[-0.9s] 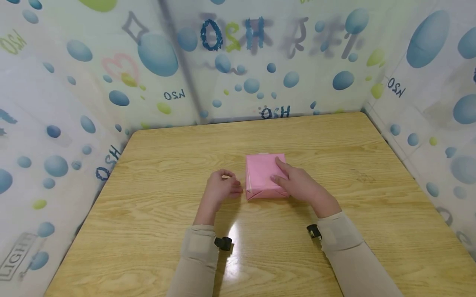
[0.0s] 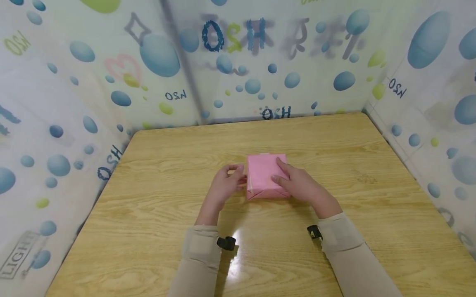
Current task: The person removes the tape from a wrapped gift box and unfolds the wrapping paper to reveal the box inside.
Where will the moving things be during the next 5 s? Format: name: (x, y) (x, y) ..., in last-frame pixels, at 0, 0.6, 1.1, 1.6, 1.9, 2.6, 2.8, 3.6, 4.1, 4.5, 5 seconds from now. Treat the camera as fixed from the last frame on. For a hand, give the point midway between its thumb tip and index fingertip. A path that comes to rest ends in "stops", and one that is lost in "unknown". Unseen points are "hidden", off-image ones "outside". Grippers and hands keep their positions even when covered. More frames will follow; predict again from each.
left hand: (237, 166) (237, 167) (242, 183) (241, 191) (234, 172) (246, 168) (251, 169) (256, 174) (255, 178) (253, 176) (247, 172)

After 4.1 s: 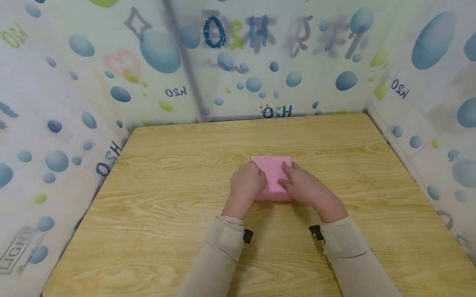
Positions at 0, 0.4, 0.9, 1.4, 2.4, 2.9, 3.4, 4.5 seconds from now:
pink gift box: (272, 177) (271, 177) (271, 177) (271, 177) (271, 177) (271, 177) (270, 177) (269, 162)
pink wrapping paper: (272, 178) (272, 178) (270, 178) (270, 178) (269, 179) (268, 179) (269, 178) (269, 163)
left hand: (255, 177) (253, 175) (247, 171) (242, 170) (229, 174) (222, 173) (235, 167) (257, 160)

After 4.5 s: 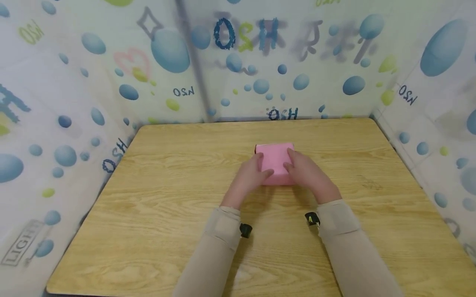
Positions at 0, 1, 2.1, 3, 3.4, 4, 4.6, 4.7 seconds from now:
pink wrapping paper: (275, 165) (278, 163) (277, 200) (277, 201) (278, 201) (278, 197) stops
left hand: (263, 161) (263, 155) (248, 210) (247, 219) (252, 197) (254, 163) (257, 159) (256, 158)
right hand: (283, 155) (287, 153) (295, 215) (301, 222) (300, 200) (296, 166) (292, 157) (293, 153)

